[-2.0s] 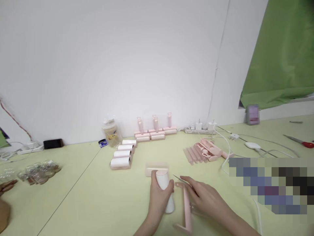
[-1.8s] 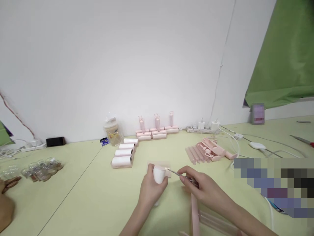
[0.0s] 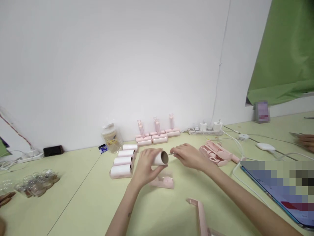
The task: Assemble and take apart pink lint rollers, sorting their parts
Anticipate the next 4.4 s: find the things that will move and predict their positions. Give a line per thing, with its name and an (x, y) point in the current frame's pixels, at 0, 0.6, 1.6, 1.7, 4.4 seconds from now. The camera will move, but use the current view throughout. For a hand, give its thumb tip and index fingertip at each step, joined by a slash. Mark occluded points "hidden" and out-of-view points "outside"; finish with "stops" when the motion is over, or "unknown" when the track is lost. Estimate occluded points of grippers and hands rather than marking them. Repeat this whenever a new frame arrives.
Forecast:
thin metal pry tool: (175, 154) (183, 158) (181, 161) (181, 161) (216, 181)
white lint roll: (158, 158) (161, 178) (159, 177) (159, 176) (120, 180)
translucent roller cover: (162, 182) (162, 187) (161, 186) (161, 185) (120, 187)
translucent handle tube: outside outside outside outside (206, 176)
left hand: (164, 165)/(161, 152) (170, 190)/(166, 163) (158, 179)/(157, 172) (159, 179)/(158, 172) unknown
right hand: (175, 154)/(171, 154) (188, 160)/(184, 162) (186, 161)/(185, 164) (186, 161)/(185, 165) (210, 184)/(208, 183)

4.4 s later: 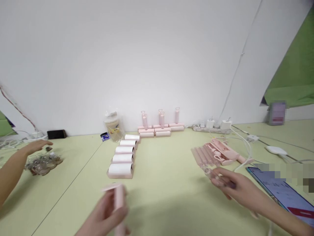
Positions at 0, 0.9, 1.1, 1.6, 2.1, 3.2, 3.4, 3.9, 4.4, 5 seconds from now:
thin metal pry tool: (221, 180) (194, 183) (190, 182) hidden hidden (191, 186) (225, 172) (235, 172) hidden hidden
pink roller frame: hidden (164, 177) (164, 177) (164, 177) (164, 177) (196, 179) (229, 166) (238, 185) (236, 184) (233, 182)
translucent handle tube: (212, 174) (170, 206) (174, 207) (153, 205) (137, 204) (179, 156) (190, 161) (190, 158) stops
pink hanging loop cap: (248, 206) (171, 173) (177, 182) hidden hidden hidden (196, 187) (196, 182) hidden hidden
white lint roll: (163, 134) (163, 134) (163, 134) (163, 134) (163, 134) (163, 134) (163, 134) (163, 134) (162, 134) (170, 178)
translucent roller cover: hidden hidden hidden hidden hidden hidden hidden hidden (162, 136) (169, 183)
pink roller frame: (163, 130) (163, 130) (163, 130) (163, 130) (163, 130) (163, 130) (163, 130) (163, 130) (162, 130) (170, 171)
translucent handle tube: (162, 121) (162, 121) (162, 121) (162, 121) (162, 121) (162, 121) (162, 121) (162, 121) (162, 121) (171, 161)
pink hanging loop cap: hidden hidden hidden hidden hidden hidden hidden (162, 112) (162, 113) (171, 149)
right hand: (214, 182)/(211, 180) (205, 196)/(196, 190) (199, 187)/(195, 197) outside unknown

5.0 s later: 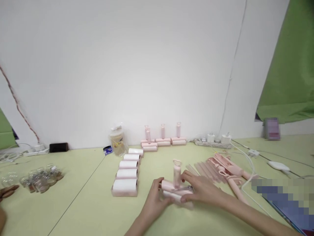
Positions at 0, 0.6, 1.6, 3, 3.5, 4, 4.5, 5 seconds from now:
thin metal pry tool: hidden hidden hidden (182, 200) (192, 207) (207, 198) (206, 203) (195, 196)
white lint roll: (177, 195) (197, 187) (172, 222) (176, 220) (186, 229) (200, 218) (172, 205) (170, 201)
translucent roller cover: (177, 202) (185, 198) (178, 190) stops
pink roller frame: (176, 187) (195, 177) (185, 232) (185, 227) outside (217, 235) (214, 223) (214, 223)
translucent handle tube: (177, 176) (212, 168) outside (193, 225) outside hidden hidden hidden
pink hanging loop cap: (177, 163) (233, 156) hidden hidden hidden hidden hidden hidden
left hand: (173, 201)/(163, 179) (180, 206)/(171, 187) (168, 192)/(173, 197) (185, 214)/(181, 205) (198, 224)/(192, 217) (212, 208)/(197, 204) (185, 195)/(174, 187) (179, 196)/(171, 188)
right hand: (182, 197)/(178, 181) (202, 175)/(199, 174) outside (205, 219)/(184, 197) (222, 235)/(197, 207) (230, 225)/(209, 200) (211, 207)/(197, 194) (201, 200)/(189, 192)

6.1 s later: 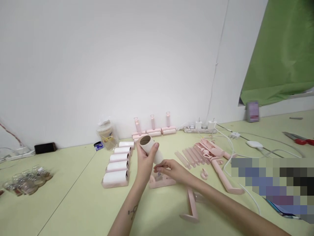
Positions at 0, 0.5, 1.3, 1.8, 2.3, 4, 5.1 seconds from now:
thin metal pry tool: (161, 166) (202, 146) (199, 194) (208, 184) (216, 172) hidden hidden
white lint roll: (151, 149) (166, 178) (112, 192) (109, 192) stops
translucent roller cover: (162, 181) (167, 187) (114, 200) (109, 200) stops
pink roller frame: (192, 204) (192, 204) (184, 193) (173, 194) (164, 194) (167, 197) (174, 202)
translucent handle tube: (201, 197) (201, 197) (200, 196) (204, 183) (209, 170) hidden (180, 163)
pink hanging loop cap: (231, 204) (231, 204) hidden hidden (234, 196) hidden (215, 182)
left hand: (155, 143)/(147, 138) (172, 186)/(171, 169) (125, 197)/(117, 176) unknown
right hand: (158, 168)/(155, 168) (196, 142)/(186, 140) (205, 198)/(204, 200) unknown

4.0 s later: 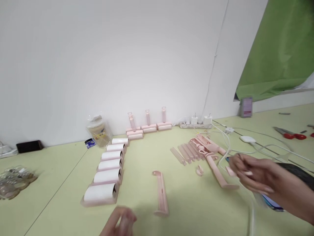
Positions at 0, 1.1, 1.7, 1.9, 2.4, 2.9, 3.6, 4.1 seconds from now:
pink roller frame: (161, 193) (169, 198) (201, 185) (208, 179) hidden hidden hidden hidden
white lint roll: (165, 127) (165, 127) (165, 127) (165, 127) (162, 130) (163, 185) (159, 186) (151, 208)
pink roller frame with handle: (164, 123) (164, 123) (164, 123) (164, 123) (162, 126) (164, 177) (173, 193) (162, 210)
translucent roller cover: hidden hidden hidden hidden (161, 133) (162, 194) (150, 181) (158, 177)

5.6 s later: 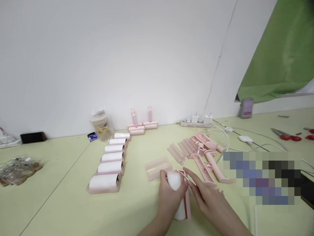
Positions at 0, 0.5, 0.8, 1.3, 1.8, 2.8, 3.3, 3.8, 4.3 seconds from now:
thin metal pry tool: (187, 178) (183, 179) (183, 182) (186, 182) (169, 169) (168, 171) (171, 168) (179, 159) (187, 151)
white lint roll: (177, 193) (176, 198) (177, 200) (159, 186) (150, 168) (150, 171) (144, 168) (133, 160) (164, 168)
pink roller frame with handle: (187, 197) (189, 203) (192, 205) (189, 206) stops
translucent roller cover: (158, 168) (158, 168) (158, 168) (158, 168) (158, 168) (158, 168) (158, 168) (158, 168) (166, 176)
small pink roll end plug: hidden hidden hidden (158, 227) hidden hidden hidden (152, 196) hidden
left hand: (187, 180)/(173, 180) (182, 185)/(174, 180) (185, 184)/(176, 181) (170, 177)/(160, 172) (157, 165)/(151, 162) (157, 170)/(152, 165) (151, 167)/(145, 162) (138, 157)/(130, 152) (169, 175)/(170, 161)
right hand: (190, 184)/(183, 172) (188, 185)/(180, 172) (188, 189)/(180, 173) (187, 183)/(186, 187) (170, 169)/(168, 172) (170, 172)/(168, 175) (172, 174)/(170, 172) (155, 205)/(148, 195) (184, 151)/(180, 149)

